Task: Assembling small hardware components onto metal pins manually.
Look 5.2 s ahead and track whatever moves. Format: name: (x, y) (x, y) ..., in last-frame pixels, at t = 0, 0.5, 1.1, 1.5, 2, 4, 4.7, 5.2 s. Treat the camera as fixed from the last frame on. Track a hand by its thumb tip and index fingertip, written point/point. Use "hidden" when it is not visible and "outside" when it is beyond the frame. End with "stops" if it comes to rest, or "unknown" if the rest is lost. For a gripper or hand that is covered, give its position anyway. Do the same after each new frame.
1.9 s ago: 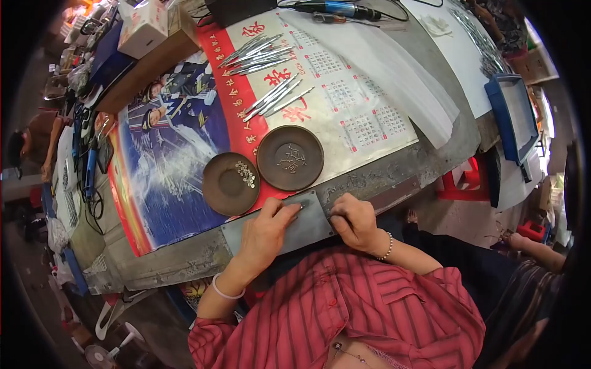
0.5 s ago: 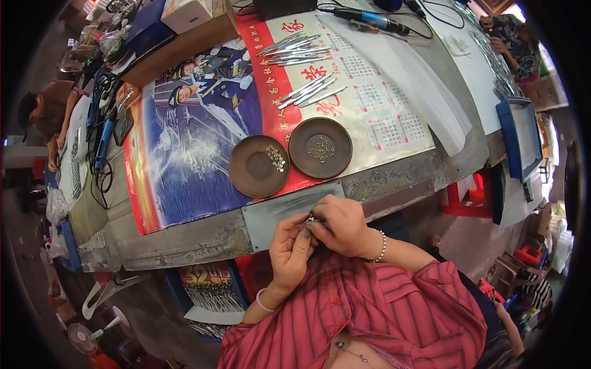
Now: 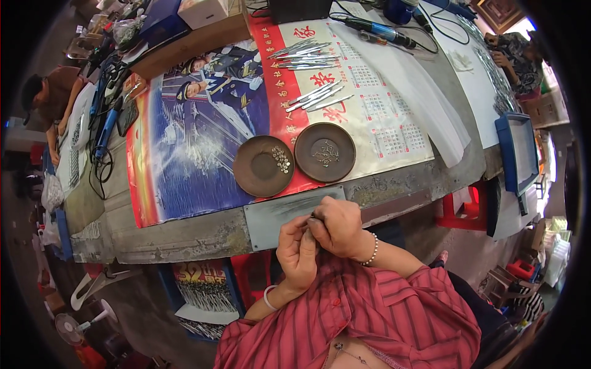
left hand: (308, 232)/(303, 215) (310, 231)/(305, 215) (309, 229)/(307, 214) (312, 232)/(308, 218) (308, 236)/(302, 216) (222, 299)/(214, 294) unknown
right hand: (308, 222)/(316, 215) (313, 223)/(320, 218) (315, 219)/(322, 217) (314, 224)/(322, 218) (314, 232)/(318, 224) (510, 340)/(487, 347) (413, 247)/(419, 244) (382, 205)/(392, 210)

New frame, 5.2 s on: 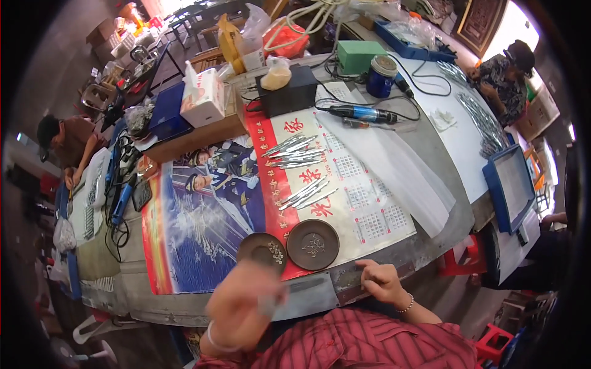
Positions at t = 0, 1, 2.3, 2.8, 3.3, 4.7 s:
slender silver metal pin: hidden hidden (284, 288) (291, 288) (305, 294) (301, 296)
left hand: (276, 295)/(275, 296) (301, 196)/(299, 191) (281, 296)/(288, 288) (287, 294)/(292, 285) (303, 299)/(302, 289) (292, 307)/(296, 294)
right hand: (364, 283)/(373, 286) (340, 281)/(352, 283) (317, 234)/(318, 232) (320, 241)/(322, 238) (320, 268)/(322, 264) (313, 304)/(310, 299)

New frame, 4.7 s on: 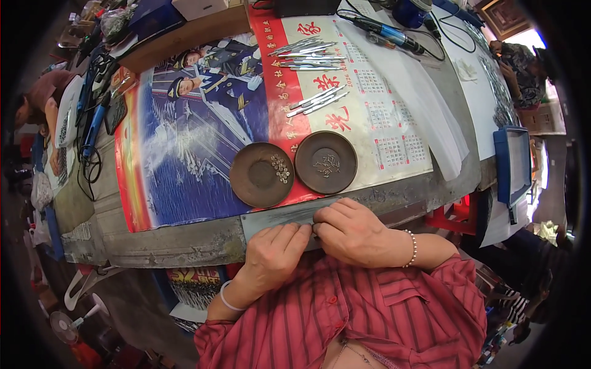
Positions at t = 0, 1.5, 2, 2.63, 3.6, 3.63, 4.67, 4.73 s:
slender silver metal pin: (313, 228) (271, 231) (282, 218) (292, 214) (302, 215) (302, 215) (311, 220) (311, 218)
left hand: (301, 242)/(306, 225) (267, 238)/(268, 229) (278, 227)/(280, 213) (288, 224)/(292, 211) (308, 224)/(307, 213) (306, 225)/(304, 214) (312, 232)/(314, 229) (312, 232)/(315, 228)
right hand: (327, 238)/(326, 232) (294, 201)/(293, 198) (293, 227)/(297, 221) (297, 223)/(304, 215) (325, 223)/(319, 214) (326, 224)/(319, 215) (317, 223)/(325, 220) (317, 223)/(326, 221)

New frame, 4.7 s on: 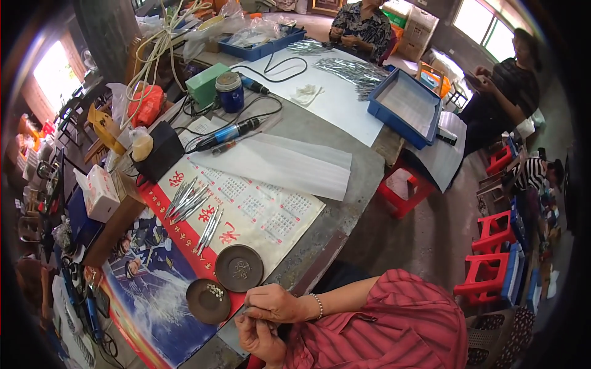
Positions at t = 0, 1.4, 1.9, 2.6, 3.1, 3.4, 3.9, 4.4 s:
slender silver metal pin: (245, 312) (244, 316) (245, 323) (233, 318) hidden hidden hidden hidden
left hand: (255, 319)/(255, 316) (245, 320)/(242, 313) (248, 320)/(246, 316) (244, 320)/(242, 318) (245, 315)/(249, 315) (246, 313)/(245, 311) stops
right hand: (246, 313)/(255, 308) (238, 296)/(239, 279) (240, 313)/(250, 306) (240, 323)/(251, 313) (234, 312)/(244, 316) (237, 311)/(247, 312) (239, 316)/(240, 317) (241, 315)/(250, 315)

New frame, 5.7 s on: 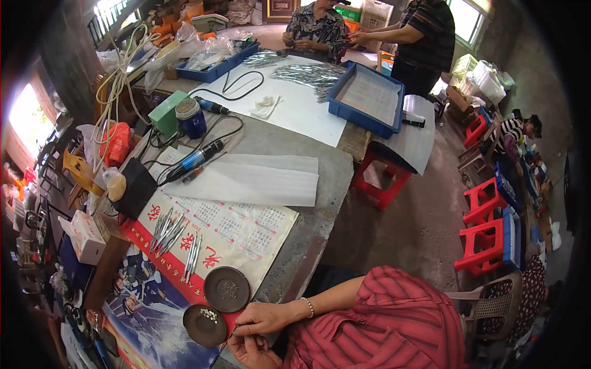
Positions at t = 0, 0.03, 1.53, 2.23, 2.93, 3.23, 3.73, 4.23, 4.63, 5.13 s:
slender silver metal pin: (233, 332) (233, 332) (258, 314) (258, 312) (247, 328) (251, 326) (248, 322) (247, 321) (252, 318) (246, 322)
left hand: (247, 334)/(239, 328) (247, 335)/(239, 329) (259, 326)/(256, 316) (258, 327)/(256, 314) (250, 336)/(244, 325) (257, 333)/(250, 322) (255, 331)/(242, 321) (255, 331)/(244, 320) (261, 329)/(248, 318) (256, 330)/(244, 323)
right hand: (237, 331)/(247, 331) (237, 331)/(246, 331) (277, 296)/(280, 291) (277, 301)/(279, 295) (267, 305)/(276, 298) (265, 306)/(273, 299) (251, 316)/(255, 314) (249, 325)/(251, 317) (250, 321)/(257, 314) (242, 323)/(249, 318)

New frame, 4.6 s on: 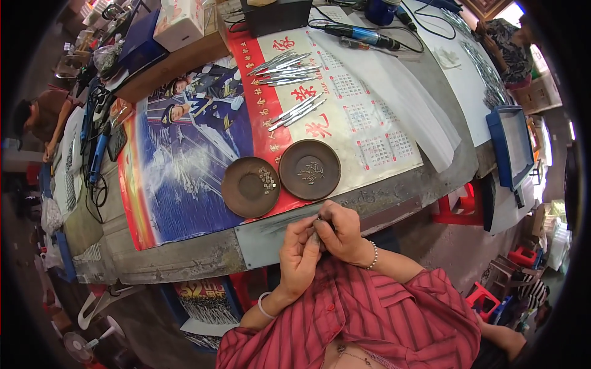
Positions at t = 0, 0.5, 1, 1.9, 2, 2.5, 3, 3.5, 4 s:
left hand: (316, 238)/(312, 217) (311, 235)/(305, 219) (310, 234)/(304, 220) (308, 238)/(305, 226) (310, 238)/(305, 226) (312, 241)/(305, 224) (309, 239)/(304, 225) (311, 241)/(307, 226) (319, 233)/(314, 212)
right hand: (314, 222)/(324, 219) (310, 219)/(319, 219) (308, 217)/(316, 208) (311, 227)/(318, 219) (312, 228)/(319, 221) (317, 230)/(320, 228) (312, 231)/(319, 226) (316, 229)/(320, 228) (323, 228)/(324, 221)

